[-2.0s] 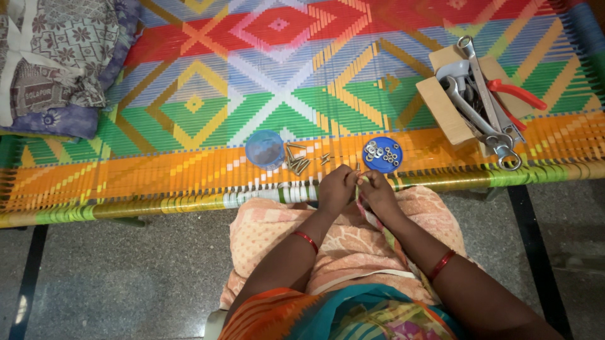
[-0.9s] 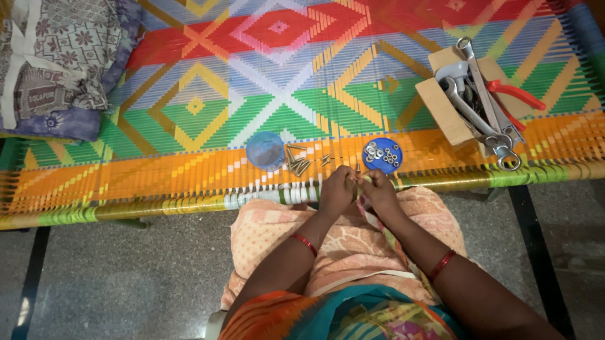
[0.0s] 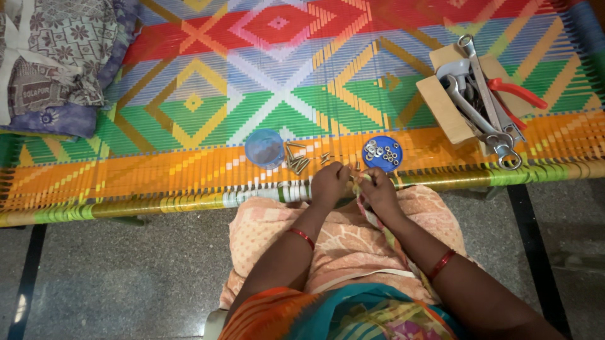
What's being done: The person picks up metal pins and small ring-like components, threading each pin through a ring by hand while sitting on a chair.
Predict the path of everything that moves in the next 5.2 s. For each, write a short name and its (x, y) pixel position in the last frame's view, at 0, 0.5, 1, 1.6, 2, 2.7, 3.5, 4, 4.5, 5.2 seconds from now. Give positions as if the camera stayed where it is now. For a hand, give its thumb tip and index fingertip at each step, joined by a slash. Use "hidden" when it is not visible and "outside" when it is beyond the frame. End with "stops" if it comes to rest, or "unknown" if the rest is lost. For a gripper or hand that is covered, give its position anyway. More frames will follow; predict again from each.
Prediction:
short brass bolt: (351, 173) (328, 161) stops
short brass bolt: (357, 165) (357, 165) (357, 165) (356, 165) (354, 163) (356, 167) (359, 172) (354, 177) (346, 180) (353, 181)
left hand: (348, 167)/(342, 173) (333, 167)/(330, 162) (353, 178)/(359, 171) (355, 179)/(358, 174) (352, 180)/(358, 170) (350, 177)/(353, 176) (355, 176)/(351, 168) (348, 178)/(343, 171) (344, 181)/(340, 178) (350, 179)/(348, 182)
right hand: (360, 179)/(360, 178) (360, 179)/(362, 180) (364, 180)/(363, 178) (363, 175)/(365, 177) (364, 177)/(366, 179) (365, 178)/(367, 179) (366, 176)/(365, 178) (373, 165)/(372, 165) (352, 182)/(350, 179) (354, 181)/(357, 181)

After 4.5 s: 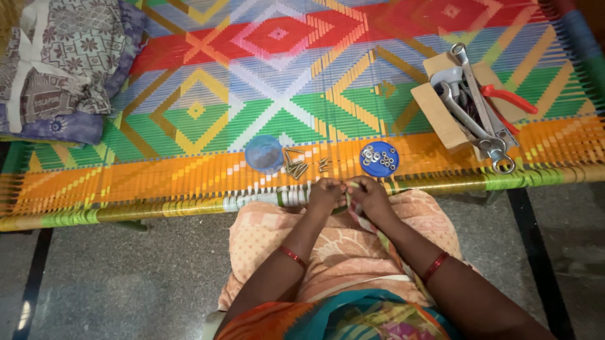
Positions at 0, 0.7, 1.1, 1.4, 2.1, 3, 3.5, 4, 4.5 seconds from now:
left hand: (342, 187)/(339, 184) (348, 185)/(347, 188) (344, 178)/(346, 190) (350, 183)/(349, 178) (348, 182)/(351, 184) stops
right hand: (349, 188)/(348, 185) (352, 187)/(355, 187) (350, 191)/(351, 186) (357, 186)/(356, 184) (355, 186)/(356, 184) (356, 188)/(359, 187) (356, 190)/(359, 189) (356, 194)/(357, 192) (356, 194)/(357, 194)

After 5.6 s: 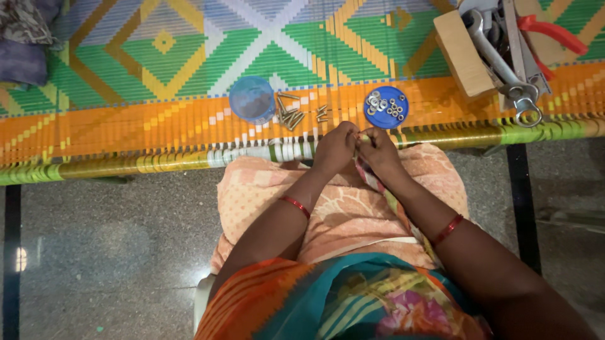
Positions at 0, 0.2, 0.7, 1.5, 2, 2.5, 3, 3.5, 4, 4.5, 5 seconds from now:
striped multicolored cloth: (384, 192) (383, 189) (385, 188) (381, 187) (381, 185) (382, 184) (376, 182) (377, 187) (404, 187) stops
short brass bolt: (358, 136) (359, 136) (359, 136) (356, 138) (358, 136) (350, 133) (350, 139) (327, 133) (332, 132) (339, 137) (343, 138)
left hand: (353, 134)/(355, 130) (355, 133)/(353, 131) (355, 134)/(353, 133) (351, 134)/(350, 132) (355, 136)/(354, 132) (346, 126)/(346, 129) (345, 130)/(344, 136) (318, 124)/(325, 134) (332, 132)/(331, 126) (338, 135)/(341, 132) (338, 136)/(343, 133)
right hand: (359, 140)/(360, 140) (361, 140)/(361, 138) (359, 136)/(359, 137) (358, 141)/(361, 141) (358, 136)/(361, 138) (361, 138)/(364, 140) (354, 142)/(358, 142) (349, 166)/(348, 151) (402, 231)/(386, 220) outside outside

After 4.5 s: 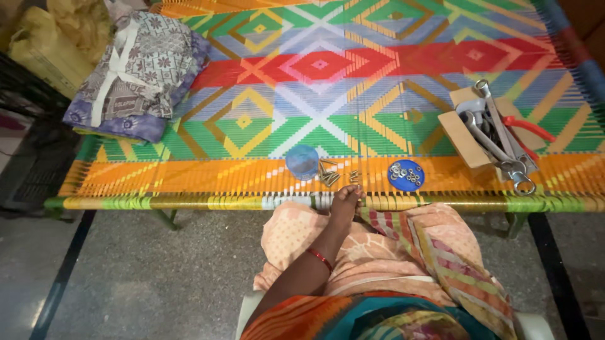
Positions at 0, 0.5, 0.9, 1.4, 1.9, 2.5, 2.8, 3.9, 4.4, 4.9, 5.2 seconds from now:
short brass bolt: (359, 193) (363, 193) (361, 188) (359, 182) (361, 177) (365, 178) (363, 176) (368, 178) stops
flat metal washer: hidden hidden hidden hidden hidden (417, 174) (411, 172) (375, 173) (384, 176) (375, 175) (372, 179)
left hand: (359, 191)/(361, 189) (359, 192)/(363, 189) (353, 186)/(356, 182) (356, 181)/(359, 178) (357, 180)/(361, 178) (362, 181)/(365, 178) (357, 177)/(360, 177) (364, 181)/(365, 178) (359, 179)/(360, 177) (364, 181)/(365, 179) (364, 181)/(366, 177)
right hand: (381, 243)/(366, 235) (398, 222)/(384, 215) (421, 216)/(411, 212) (417, 165)/(419, 164) (398, 177)/(397, 172) (418, 171)/(416, 168) (410, 171)/(411, 170) (375, 174)/(378, 172) (389, 169)/(389, 170) (380, 171)/(381, 172) (377, 175)/(374, 175)

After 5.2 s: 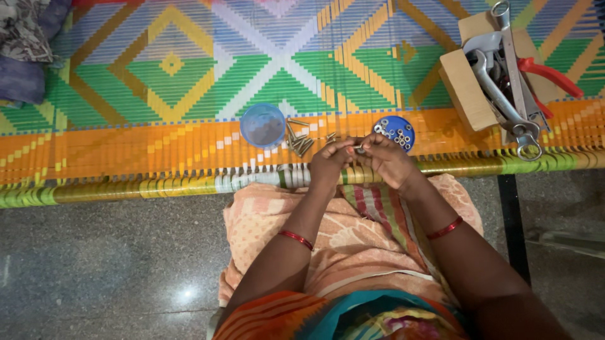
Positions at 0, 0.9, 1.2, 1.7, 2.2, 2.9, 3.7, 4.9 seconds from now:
flat metal washer: (360, 149) (368, 149) (368, 159) (365, 150) (363, 151) (375, 148) (358, 146) (354, 148)
right hand: (367, 144)/(363, 145) (371, 146)/(370, 139) (374, 154)/(373, 146) (371, 151)/(372, 146) (363, 155)/(360, 147) (375, 151)/(374, 136) (367, 147)/(367, 140) (363, 145)/(358, 143)

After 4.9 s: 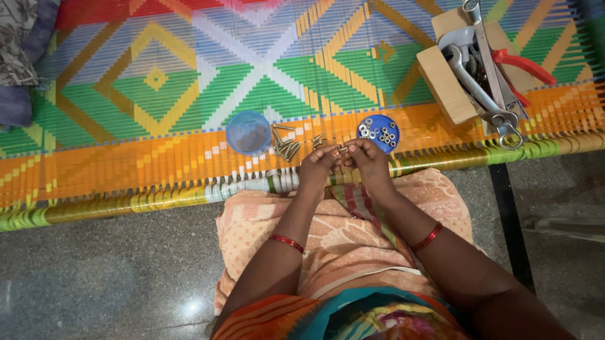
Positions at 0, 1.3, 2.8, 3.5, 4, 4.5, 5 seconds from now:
small metal nut: hidden hidden hidden (373, 133) (347, 147) stops
right hand: (351, 147)/(347, 146) (348, 155)/(347, 149) (374, 140)/(375, 132) (371, 140)/(377, 130) (348, 153)/(349, 144) (348, 153)/(347, 143) (346, 157)/(344, 149)

